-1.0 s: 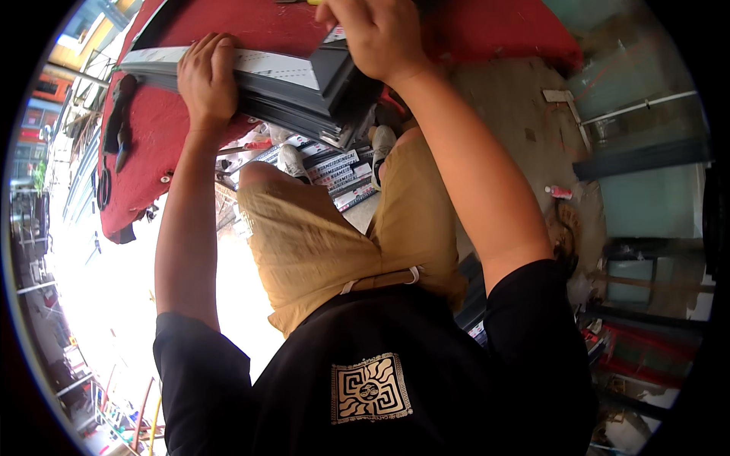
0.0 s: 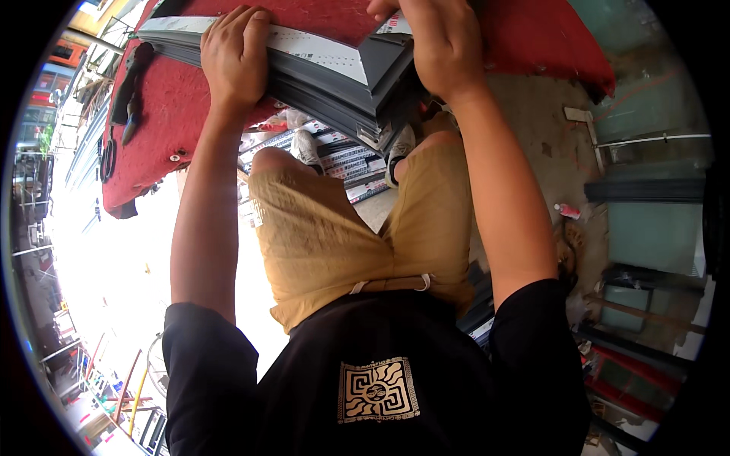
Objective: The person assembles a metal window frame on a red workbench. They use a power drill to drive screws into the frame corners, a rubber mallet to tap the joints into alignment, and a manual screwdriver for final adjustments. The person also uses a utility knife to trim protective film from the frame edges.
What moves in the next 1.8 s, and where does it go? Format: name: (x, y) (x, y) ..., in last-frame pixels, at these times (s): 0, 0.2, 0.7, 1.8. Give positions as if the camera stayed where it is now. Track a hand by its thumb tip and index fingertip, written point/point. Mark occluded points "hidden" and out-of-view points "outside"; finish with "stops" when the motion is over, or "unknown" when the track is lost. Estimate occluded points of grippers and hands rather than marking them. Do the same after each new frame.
left hand: (260, 19)/(263, 19) (265, 16)/(268, 16) (268, 18)/(271, 19) (331, 137)/(353, 138)
right hand: outside/(388, 8) (416, 7)/(393, 18) (414, 12)/(393, 20) (411, 4)/(393, 19)

